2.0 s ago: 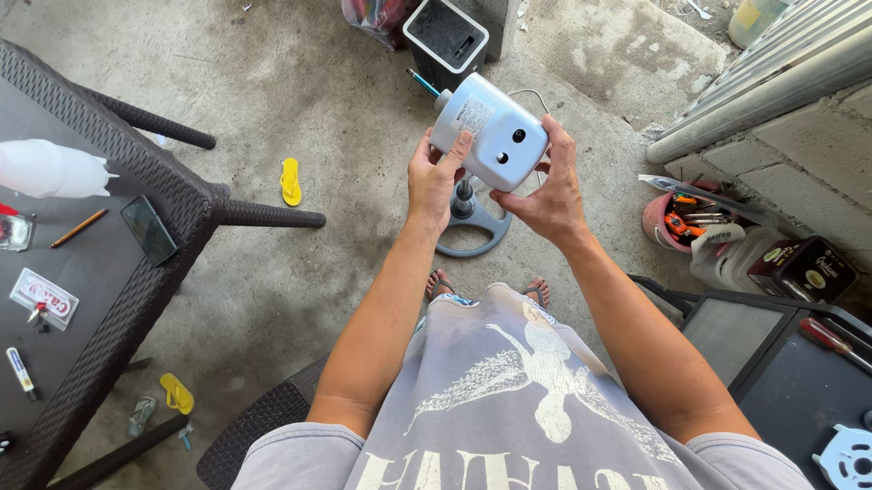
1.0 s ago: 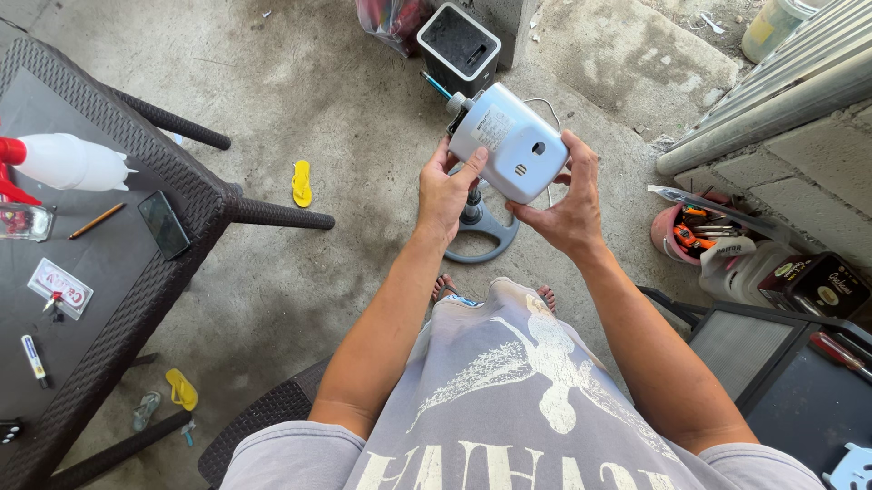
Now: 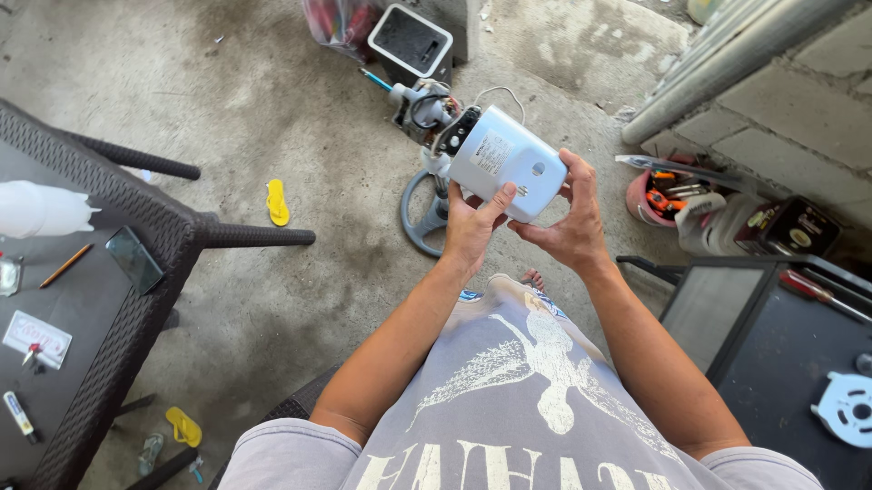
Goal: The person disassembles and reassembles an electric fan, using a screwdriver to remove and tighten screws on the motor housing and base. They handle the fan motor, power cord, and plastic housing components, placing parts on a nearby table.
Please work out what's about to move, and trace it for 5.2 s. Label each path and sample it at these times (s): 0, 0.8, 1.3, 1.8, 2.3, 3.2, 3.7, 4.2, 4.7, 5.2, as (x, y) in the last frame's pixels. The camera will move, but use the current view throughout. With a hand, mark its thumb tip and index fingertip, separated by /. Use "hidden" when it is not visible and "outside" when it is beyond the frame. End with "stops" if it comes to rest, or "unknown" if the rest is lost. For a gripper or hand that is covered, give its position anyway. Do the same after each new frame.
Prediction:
light blue plastic motor cover: (508, 165) (630, 235) (732, 334) (801, 432) outside outside outside outside stops
left hand: (510, 188)/(474, 164) (676, 260)/(639, 221) (822, 359)/(790, 353) outside outside outside outside (862, 445)/(841, 408) (768, 330)/(744, 302) (578, 224)/(563, 211)
right hand: (510, 228)/(562, 153) (637, 293)/(747, 268) (769, 397)/outside outside outside outside outside outside outside (712, 275)/(716, 276)

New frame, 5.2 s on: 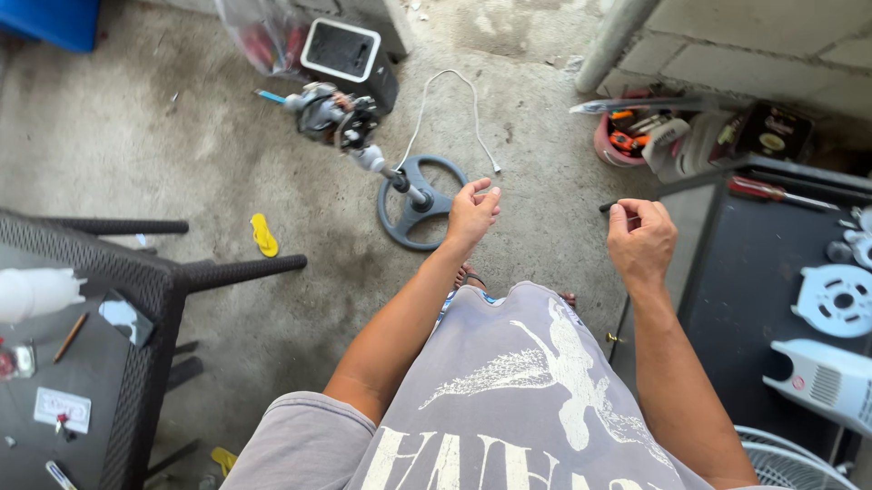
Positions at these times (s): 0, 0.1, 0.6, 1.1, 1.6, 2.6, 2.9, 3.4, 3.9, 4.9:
stand fan with motor and round base: (357, 142) (357, 142) (357, 142) (357, 142) (395, 129) (392, 120) (391, 115) (385, 125) (396, 131) (396, 131)
left hand: (498, 191)/(489, 182) (467, 185)/(460, 177) (370, 162)/(367, 159) (344, 159)/(331, 154) (347, 155)/(330, 127) (370, 141)/(345, 114) (367, 131)/(339, 113) (362, 133)/(344, 119) (400, 177)/(377, 165) (693, 204)/(688, 157)
right hand: (615, 206)/(619, 206) (575, 195)/(580, 194) (435, 160)/(439, 158) (395, 174)/(406, 164) (379, 167)/(397, 163) (389, 158)/(393, 159) (408, 153)/(417, 156) (408, 150)/(414, 149) (423, 156)/(428, 139) (729, 193)/(725, 192)

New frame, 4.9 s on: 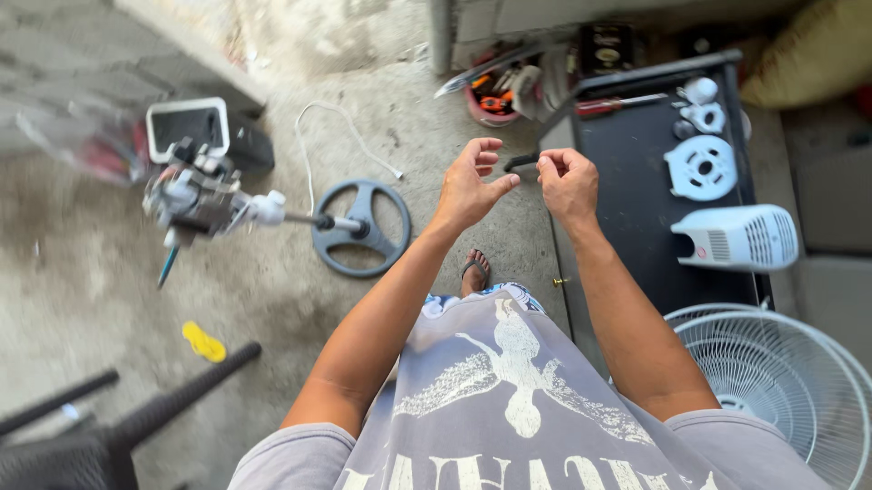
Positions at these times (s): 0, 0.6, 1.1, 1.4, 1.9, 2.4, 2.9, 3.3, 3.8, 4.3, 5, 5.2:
stand fan with motor and round base: (238, 204) (238, 204) (238, 204) (238, 204) (238, 204) (238, 204) (191, 211) (167, 190) (141, 148) (124, 125) stops
red-handled screwdriver: (616, 103) (616, 103) (621, 121) (627, 123) (519, 142) (358, 207) (312, 233) (291, 217) (236, 191) (222, 166) (214, 166) (215, 164)
left hand: (519, 182)/(497, 144) (652, 136)/(646, 110) (639, 113)/(637, 111) (633, 132)/(638, 118) (527, 171)/(527, 149) (312, 270)/(289, 260) (199, 241)/(163, 241) (162, 199)/(139, 205) (126, 157)/(116, 157) (103, 133)/(92, 131) (106, 134)/(97, 135) (108, 135)/(108, 136)
right hand: (542, 157)/(540, 156) (677, 159)/(673, 160) (685, 173)/(682, 175) (672, 172)/(669, 173) (521, 158)/(512, 163) (331, 249)/(332, 254) (274, 271)/(276, 273) (245, 245)/(253, 251) (182, 218)/(197, 224) (149, 190)/(169, 197) (136, 171)/(144, 187) (127, 165)/(122, 178)

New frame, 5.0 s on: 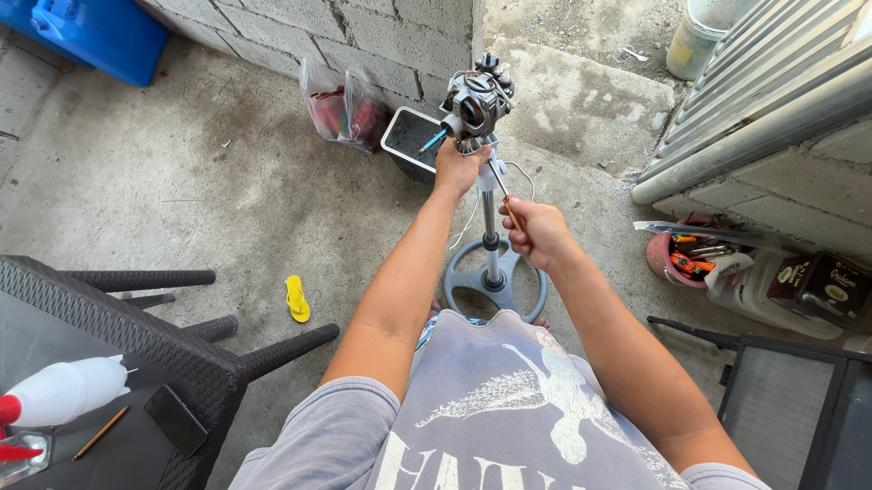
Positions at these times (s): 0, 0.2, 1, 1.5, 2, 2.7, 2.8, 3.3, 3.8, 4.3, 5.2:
stand fan with motor and round base: (481, 133) (480, 135) (495, 139) stops
red-handled screwdriver: (505, 199) (511, 200) (509, 199) (518, 209) (514, 208) (511, 213) (513, 214) (508, 206) (513, 214) (514, 215) (511, 207)
left hand: (489, 149)/(477, 143) (491, 150)/(484, 148) (500, 156)/(484, 152) stops
right hand: (514, 199)/(505, 212) (513, 193)/(501, 199) (506, 213)/(513, 200) (524, 203)/(509, 206) (522, 199)/(514, 215) (518, 205)/(512, 222) (523, 210)/(507, 223) (510, 210)/(512, 222) (516, 211)/(511, 217) (521, 214)/(511, 218) (508, 218)/(518, 212)

